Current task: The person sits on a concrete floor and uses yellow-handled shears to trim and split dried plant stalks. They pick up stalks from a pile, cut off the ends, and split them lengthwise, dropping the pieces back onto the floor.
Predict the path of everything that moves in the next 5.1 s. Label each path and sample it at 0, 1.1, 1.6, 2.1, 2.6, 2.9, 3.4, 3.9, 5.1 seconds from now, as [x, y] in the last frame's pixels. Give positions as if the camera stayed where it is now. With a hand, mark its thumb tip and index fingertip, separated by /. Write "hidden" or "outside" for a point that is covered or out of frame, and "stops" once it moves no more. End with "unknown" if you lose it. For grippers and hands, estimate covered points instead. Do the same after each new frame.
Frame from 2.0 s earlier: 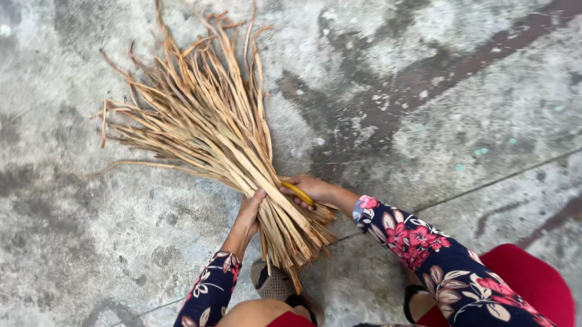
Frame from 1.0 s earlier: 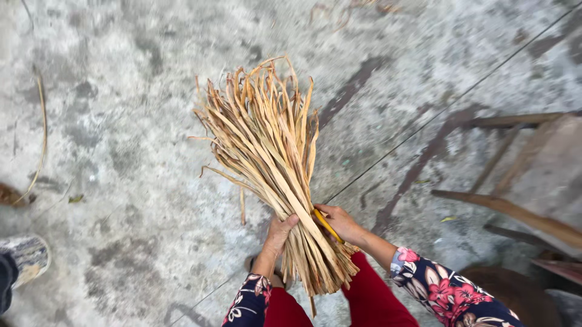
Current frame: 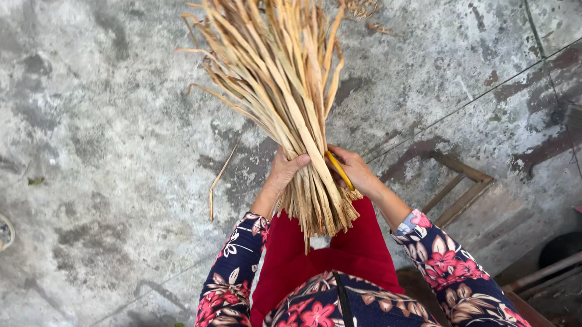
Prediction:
yellow-handled shears: [337, 168] [359, 140] [330, 156] [330, 162] [321, 158] [316, 164] [356, 114] outside outside
large loose bundle of dried stalks: [291, 100] [328, 16] stops
single bent dried stalk: [220, 174] [220, 174] [220, 174] [224, 176] [245, 169] [280, 147] [340, 107] outside outside
left hand: [309, 158]/[299, 136] [287, 160]/[278, 165] [241, 161]/[230, 162] [250, 160]/[244, 160] [271, 150]/[268, 150] [301, 153]/[302, 151] [340, 106]/[328, 84] [404, 75]/[397, 77] [419, 9]/[399, 0]
right hand: [326, 158]/[320, 147] [347, 136]/[348, 135] [326, 160]/[329, 156] [327, 165]/[330, 160] [321, 161]/[319, 159] [312, 173]/[311, 157] [346, 123]/[347, 106] outside outside

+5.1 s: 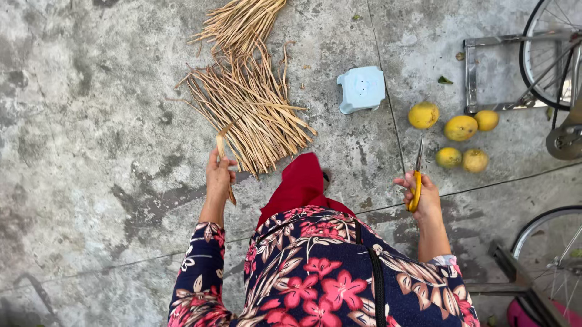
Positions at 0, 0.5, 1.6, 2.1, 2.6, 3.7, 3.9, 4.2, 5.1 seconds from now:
yellow-handled shears: [417, 176] [398, 117] [362, 32] [340, 31] [271, 76] [250, 52] [252, 54] [255, 56] [250, 48]
left hand: [225, 157]/[220, 146] [241, 143]/[228, 140] [314, 128]/[312, 126] [310, 133]/[307, 136] [310, 144]/[306, 147] [308, 155]/[304, 156] [303, 144]/[294, 149] [298, 110]/[291, 112] [256, 131]/[256, 133]
right hand: [407, 174]/[409, 171] [388, 118]/[388, 115] [355, 38]/[360, 46] [325, 26]/[327, 28] [265, 86]/[260, 81] [239, 53]/[243, 54] unknown

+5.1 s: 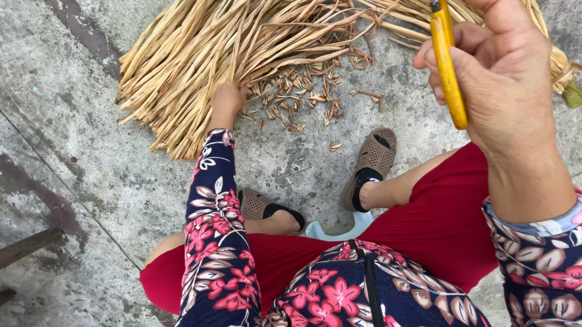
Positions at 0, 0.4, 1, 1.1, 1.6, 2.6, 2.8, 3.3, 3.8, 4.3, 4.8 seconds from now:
yellow-handled shears: [443, 45] [433, 40] [436, 30] [439, 28] [369, 85] [354, 109] [376, 121] [335, 136] [322, 131] [415, 95] [422, 93]
small bunch of dried stalks: hidden [280, 63] [289, 66] [272, 62] [170, 100] [201, 122] [202, 115] [244, 101] [255, 109] [215, 124] [236, 130]
left hand: [247, 90]/[244, 90] [287, 86]/[277, 53] [291, 89]/[283, 79] [275, 76]/[274, 68] [160, 66]/[194, 58] [219, 129]/[224, 134] [225, 115]/[222, 116] [241, 109]/[223, 96] [257, 115]/[241, 93] [230, 137]/[223, 116] [242, 153]/[238, 144]
right hand: [432, 47]/outside [429, 56]/outside [428, 37]/outside [424, 37]/outside [340, 124]/[348, 47] [337, 140]/[333, 95] [345, 152]/[353, 96] [318, 162]/[329, 108] [308, 158]/[318, 104] [379, 126]/[392, 70] [398, 120]/[399, 75]

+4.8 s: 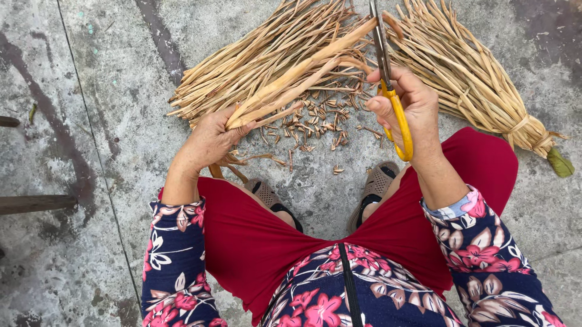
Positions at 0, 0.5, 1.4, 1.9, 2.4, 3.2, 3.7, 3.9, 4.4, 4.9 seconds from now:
yellow-handled shears: [387, 86] [365, 106] [366, 98] [361, 107] [374, 96] [383, 85] [396, 78] [408, 83] [439, 103] [440, 102]
small bunch of dried stalks: [255, 107] [241, 103] [238, 105] [244, 114] [222, 101] [220, 107] [200, 112] [165, 116] [237, 136] [293, 171]
left hand: [254, 124]/[253, 122] [239, 116]/[246, 116] [240, 119]/[251, 117] [246, 127]/[255, 126] [222, 110]/[233, 111] [219, 118]/[225, 129] [216, 121]/[213, 113] [181, 111]/[177, 114] [235, 143]/[235, 133] [331, 168]/[329, 150]
right hand: [368, 100]/[374, 77] [343, 119]/[351, 92] [344, 112]/[353, 90] [340, 118]/[348, 95] [354, 101]/[358, 86] [374, 83]/[368, 78] [398, 67]/[382, 70] [414, 65]/[395, 68] [462, 90]/[433, 86] [456, 104]/[429, 101]

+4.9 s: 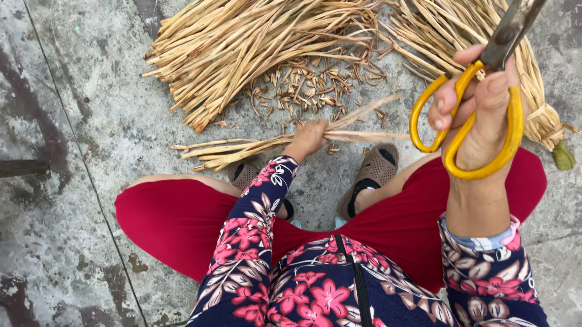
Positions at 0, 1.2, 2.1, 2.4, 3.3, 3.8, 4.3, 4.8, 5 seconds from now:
yellow-handled shears: [482, 82] [444, 78] [319, 119] [311, 127] [352, 87] [361, 94] [368, 90] [382, 78] [403, 72]
small bunch of dried stalks: [286, 140] [281, 160] stops
small bunch of dried stalks: hidden [252, 23] [294, 78] [262, 67] [250, 63] [250, 62] [266, 73] [278, 87] [260, 73]
left hand: [328, 138]/[327, 118] [253, 38]/[245, 41] [273, 39]/[303, 33] [245, 1]/outside [275, 61]/[287, 67] [273, 57]/[286, 65] [289, 74]/[300, 77] [292, 96]/[300, 94] [275, 77]/[285, 77]
right hand: [506, 89]/[465, 78] [442, 79]/[423, 68] [301, 119]/[308, 84] [294, 132]/[298, 100] [328, 104]/[335, 75] [332, 110]/[349, 73] [339, 101]/[354, 70] [353, 88]/[369, 58] [376, 77]/[385, 58]

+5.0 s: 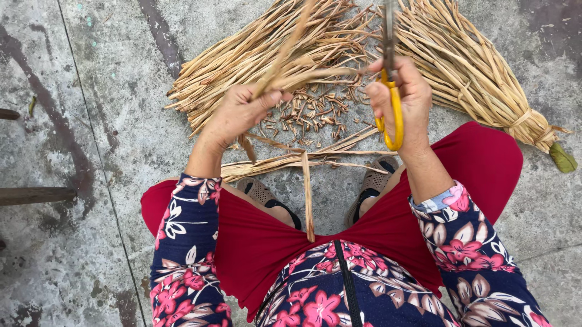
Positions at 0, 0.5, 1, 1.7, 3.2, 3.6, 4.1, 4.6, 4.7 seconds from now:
yellow-handled shears: [389, 82] [356, 98] [400, 78] [438, 108] [449, 146] [416, 117] [362, 114] [348, 109] [346, 110]
small bunch of dried stalks: [264, 86] [234, 82] [176, 110] [133, 162] [287, 155] stops
small bunch of dried stalks: hidden hidden hidden hidden [288, 126] [267, 86] [240, 59] [274, 78] [277, 80]
left hand: [278, 96]/[287, 97] [250, 83]/[263, 87] [176, 67]/[189, 77] [178, 116]/[175, 115] [287, 136]/[284, 127] [277, 89]/[272, 90] [240, 51]/[252, 60] [251, 75]/[262, 96] [257, 79]/[263, 97]
right hand: [365, 87]/[372, 72] [333, 109]/[341, 85] [391, 69]/[385, 69] [451, 94]/[438, 68] [447, 161]/[431, 145] [408, 120]/[402, 108] [340, 124]/[349, 95] [327, 125]/[340, 94] [325, 126]/[340, 93]

